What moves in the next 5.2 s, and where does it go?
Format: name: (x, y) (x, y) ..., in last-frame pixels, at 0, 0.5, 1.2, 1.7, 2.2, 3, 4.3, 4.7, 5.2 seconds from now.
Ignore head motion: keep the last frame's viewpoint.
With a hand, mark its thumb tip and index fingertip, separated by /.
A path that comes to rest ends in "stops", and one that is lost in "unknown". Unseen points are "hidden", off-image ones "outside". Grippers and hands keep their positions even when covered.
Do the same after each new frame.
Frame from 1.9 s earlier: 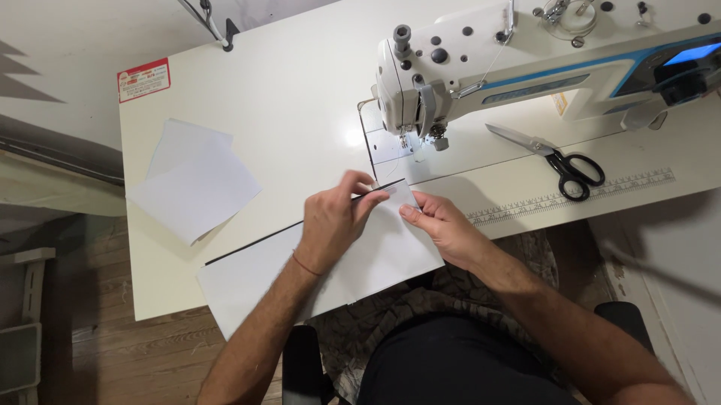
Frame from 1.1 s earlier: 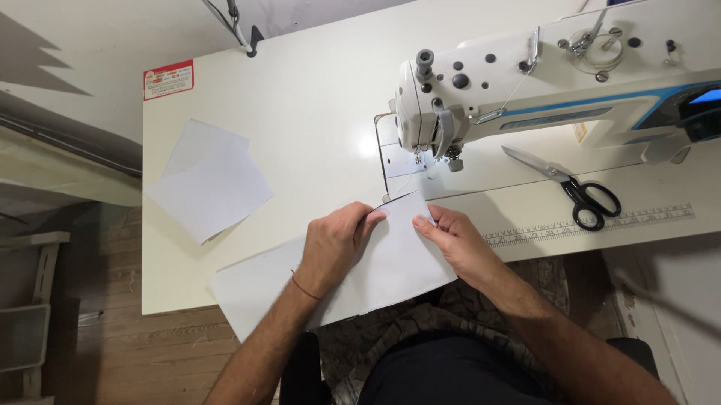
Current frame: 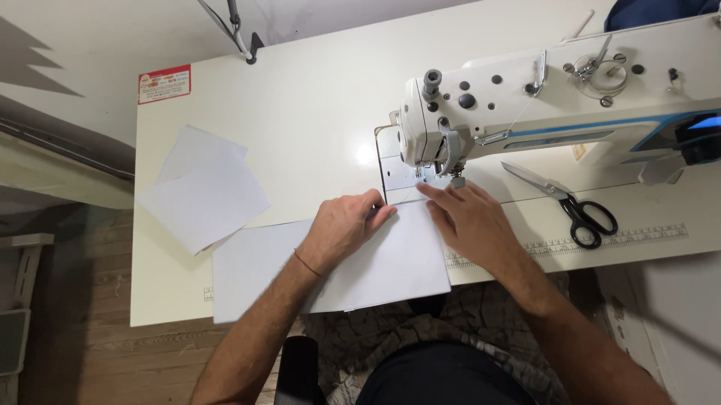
black and white fabric panel: (331, 263) (324, 265) (323, 265) (322, 239) (322, 227) (320, 225) stops
left hand: (390, 208)/(376, 209) (387, 211)/(372, 215) (385, 210)/(370, 216) (386, 182)/(372, 189) (389, 173)/(374, 178) (396, 186)/(376, 169) (414, 215)/(413, 185) (416, 219)/(409, 192) (412, 214)/(409, 183)
right hand: (428, 204)/(416, 188) (422, 211)/(414, 190) (400, 188)/(401, 165) (423, 259)/(418, 230) (419, 259)/(417, 222) (416, 262)/(419, 220) (595, 203)/(604, 193) (602, 198)/(616, 187) (619, 199)/(632, 186)

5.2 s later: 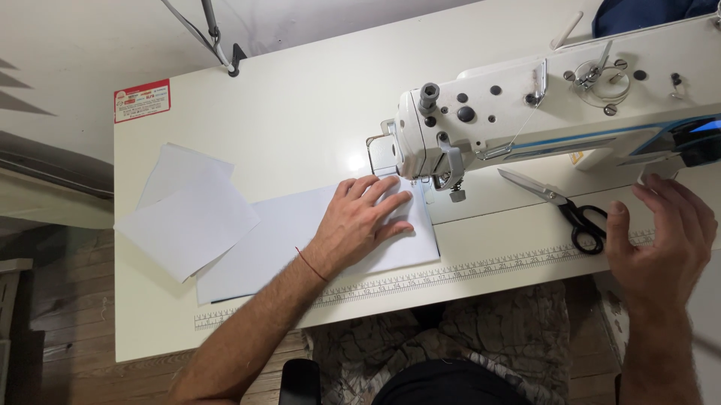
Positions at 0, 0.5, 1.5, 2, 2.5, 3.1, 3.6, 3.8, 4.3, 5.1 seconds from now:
black and white fabric panel: (318, 236) (316, 226) (314, 223) (314, 217) (312, 205) (313, 195) (313, 196) (313, 192) (313, 185) (312, 171)
left hand: (412, 226)/(407, 194) (410, 214)/(403, 184) (418, 230)/(405, 179) (419, 222)/(404, 163) (416, 211)/(402, 152) (413, 202)/(399, 147) (413, 205)/(402, 148) (413, 201)/(401, 143) (410, 188)/(397, 132) (398, 172)/(393, 119)
right hand: (623, 201)/(636, 188) (619, 204)/(633, 189) (602, 212)/(630, 196) (603, 212)/(634, 193) (612, 212)/(638, 193) (604, 212)/(618, 206) (621, 204)/(637, 195) (619, 206)/(638, 192) (617, 210)/(633, 195) (619, 210)/(634, 197)

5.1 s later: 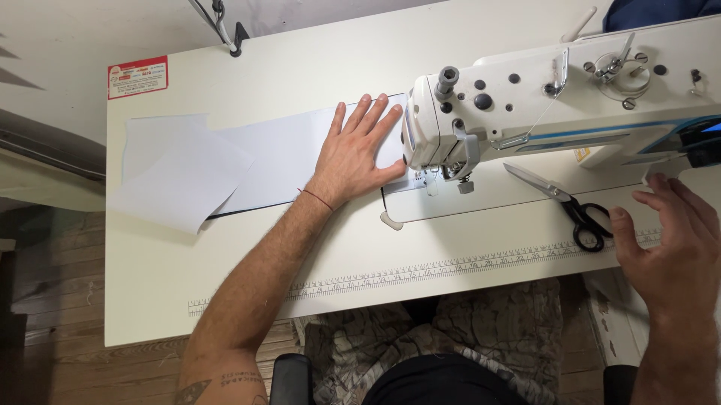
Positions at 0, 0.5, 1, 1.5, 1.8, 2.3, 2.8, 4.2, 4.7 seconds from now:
black and white fabric panel: (313, 156) (315, 159) (316, 156) (314, 157) (313, 156) (307, 162) (303, 161) (287, 189) (286, 185)
black-handled scissors: (570, 204) (570, 204) (570, 204) (570, 204) (570, 204) (570, 204) (570, 204) (460, 311) (411, 232)
left hand: (402, 161)/(399, 107) (403, 164)/(400, 108) (401, 161)/(397, 105) (402, 159)/(395, 102) (404, 163)/(397, 109) (403, 159)/(399, 111) (400, 147)/(393, 102) (373, 126)/(306, 79) (337, 99)/(301, 92)
right hand: (622, 207)/(638, 195) (600, 210)/(621, 205) (608, 211)/(632, 197) (597, 211)/(617, 209) (597, 211)/(616, 210) (615, 231)/(641, 213) (603, 243)/(619, 221) (456, 344)/(466, 357) (417, 220)/(400, 266)

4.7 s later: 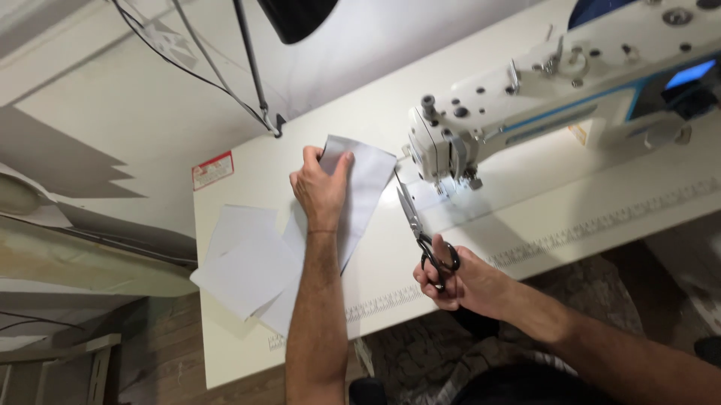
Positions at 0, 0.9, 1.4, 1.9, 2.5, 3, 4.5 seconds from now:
black and white fabric panel: (327, 234) (326, 232) (322, 246) (357, 295) (385, 292) (388, 289) (455, 247)
black-handled scissors: (424, 240) (404, 205) (570, 231) (620, 212) stops
left hand: (354, 160)/(325, 161) (353, 161)/(325, 160) (361, 219)/(328, 215) (342, 384)/(345, 343) (322, 358)/(327, 342) (304, 324)/(307, 326) (325, 332)/(251, 398)
right hand: (435, 236)/(432, 280) (411, 201)/(409, 239) (564, 260)/(575, 257) unknown

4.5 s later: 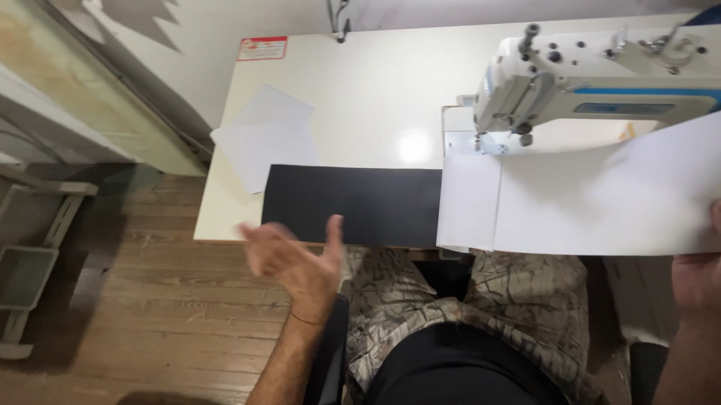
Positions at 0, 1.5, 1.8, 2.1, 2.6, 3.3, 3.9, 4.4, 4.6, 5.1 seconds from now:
black and white fabric panel: (467, 205) (499, 200) (501, 189) (505, 181) (505, 170) stops
left hand: (338, 215)/(265, 229) (481, 227)/(483, 174) (489, 217)/(483, 163) (492, 208)/(485, 155) (491, 199)/(485, 146) stops
right hand: (716, 207)/outside (472, 220)/(481, 171) (481, 207)/(484, 160) (484, 197)/(487, 152) (486, 188)/(487, 143) stops

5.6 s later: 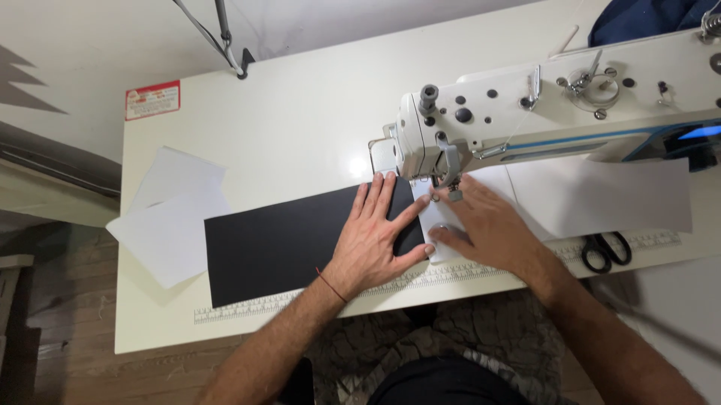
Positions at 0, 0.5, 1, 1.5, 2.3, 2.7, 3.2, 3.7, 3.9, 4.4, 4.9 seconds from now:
black and white fabric panel: (444, 218) (436, 217) (437, 217) (431, 218) (431, 223) (433, 225) (434, 216) (430, 210) (431, 205) (429, 197) (427, 191)
left hand: (434, 251)/(428, 195) (430, 240)/(427, 189) (429, 237)/(425, 188) (427, 237)/(424, 189) (430, 251)/(428, 197) (430, 255)/(429, 201) (429, 246)/(424, 191) (426, 236)/(403, 172) (426, 233)/(402, 175) (425, 226)/(401, 165) (425, 218)/(407, 156)
right hand: (431, 235)/(437, 192) (598, 239)/(624, 204) (645, 219)/(652, 197) (591, 233)/(626, 193) (620, 247)/(612, 196) (625, 254)/(638, 196) (458, 284)/(454, 222) (454, 277)/(452, 212) (454, 272)/(454, 209) (454, 265)/(456, 206) (457, 255)/(459, 201)

